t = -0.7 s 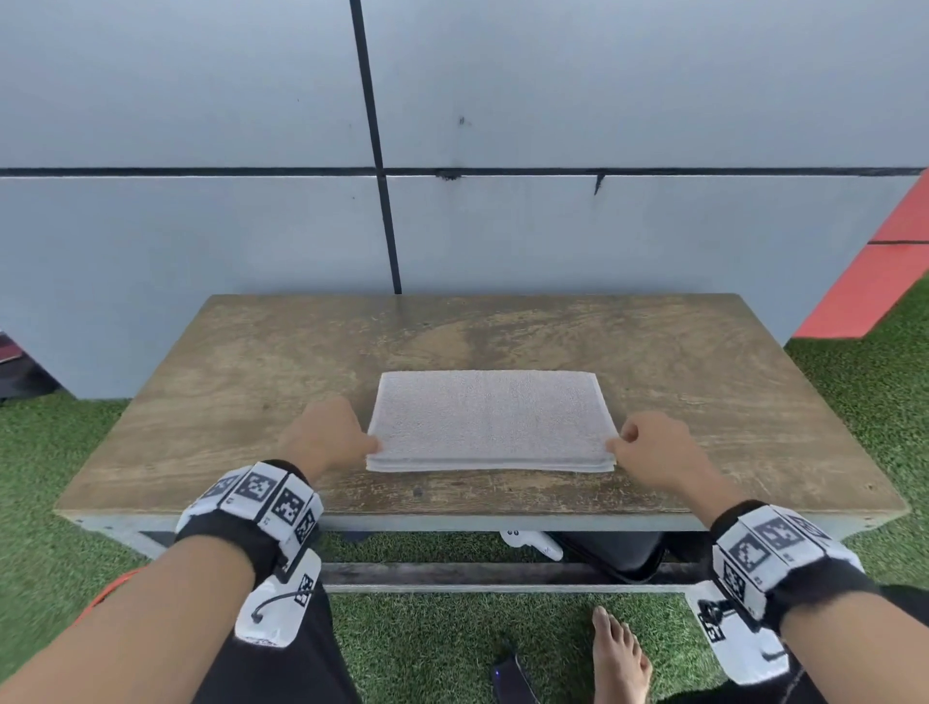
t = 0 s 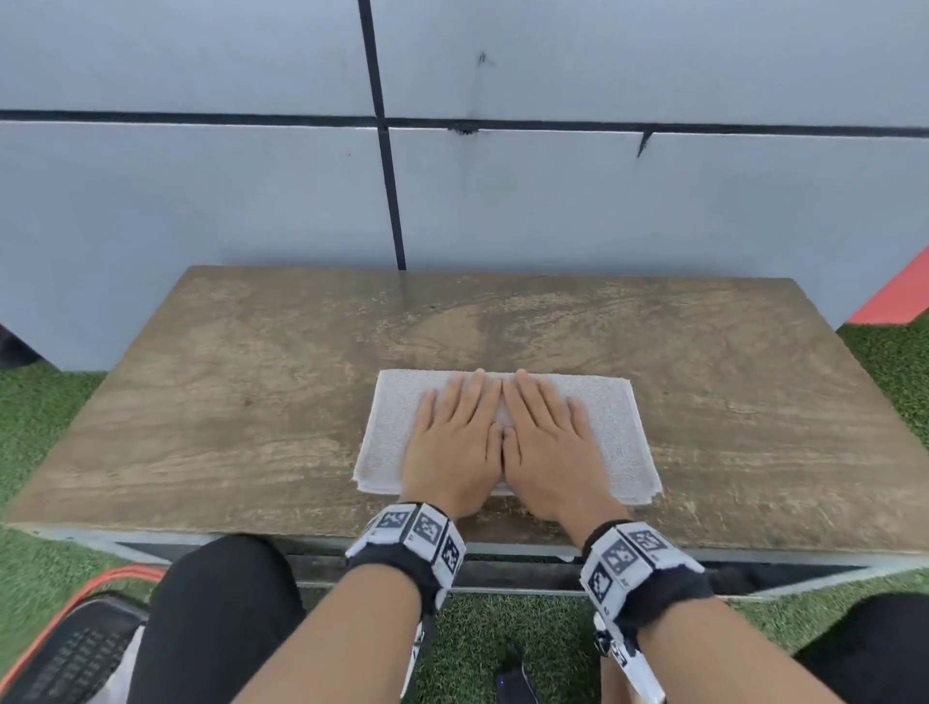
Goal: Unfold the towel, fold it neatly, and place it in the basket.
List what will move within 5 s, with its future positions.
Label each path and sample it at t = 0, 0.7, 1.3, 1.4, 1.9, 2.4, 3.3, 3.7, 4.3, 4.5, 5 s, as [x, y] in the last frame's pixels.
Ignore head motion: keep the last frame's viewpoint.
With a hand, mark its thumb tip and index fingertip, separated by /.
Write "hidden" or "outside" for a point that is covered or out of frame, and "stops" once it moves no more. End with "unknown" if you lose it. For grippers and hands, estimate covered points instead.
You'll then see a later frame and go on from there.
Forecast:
white towel with checkered stripe: [507, 434] [507, 434] [507, 434] [507, 434] [507, 431] [511, 439] [485, 485] [480, 450] stops
left hand: [495, 424]/[490, 377] [455, 416]/[447, 372] [441, 419]/[424, 375] [443, 418]/[423, 376] [425, 484]/[438, 467] [457, 518]/[477, 501] [457, 464]/[451, 475] [450, 400]/[443, 403] [432, 376]/[424, 423] [420, 372]/[411, 385] [470, 423]/[468, 381]
right hand: [508, 426]/[512, 379] [527, 427]/[564, 378] [526, 464]/[542, 414] [506, 499]/[518, 458] [558, 482]/[533, 416] [566, 554]/[538, 460] [532, 471]/[516, 475] [521, 424]/[524, 435] [528, 412]/[539, 436] [537, 405]/[554, 406] [483, 426]/[489, 384]

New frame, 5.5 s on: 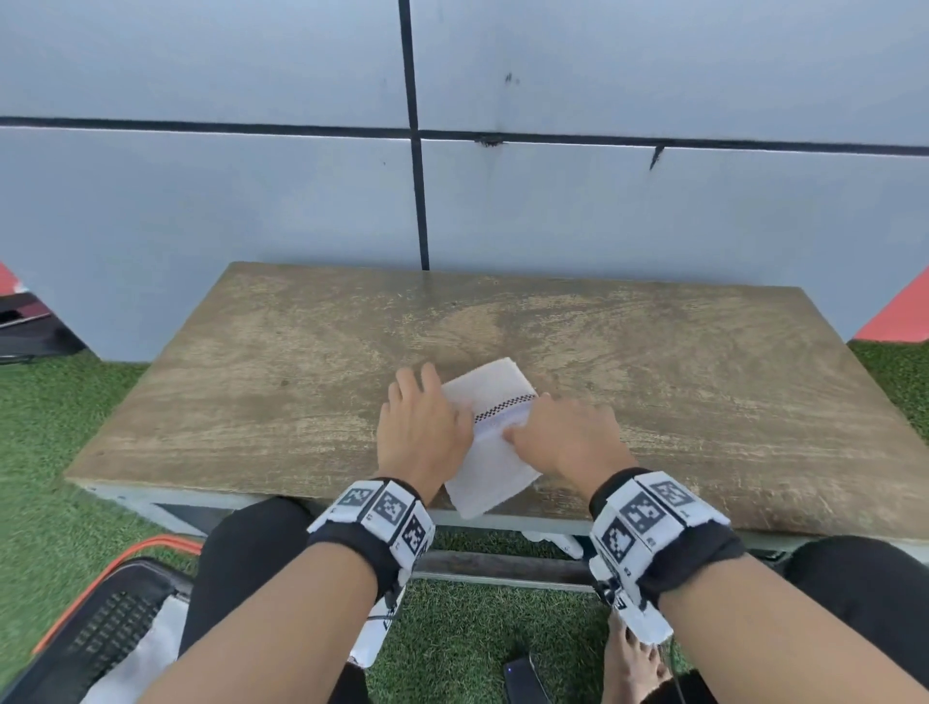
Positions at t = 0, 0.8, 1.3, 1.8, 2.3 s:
white towel with checkered stripe: [491, 433] [475, 424] [187, 475] [75, 661] [137, 676]
left hand: [464, 401]/[432, 369] [471, 412]/[464, 387] [158, 467]/[133, 446] [39, 680]/[24, 695] [120, 703]/[122, 687]
right hand: [511, 424]/[541, 409] [500, 412]/[530, 426] [253, 455]/[263, 422] [99, 628]/[68, 569] [170, 656]/[153, 625]

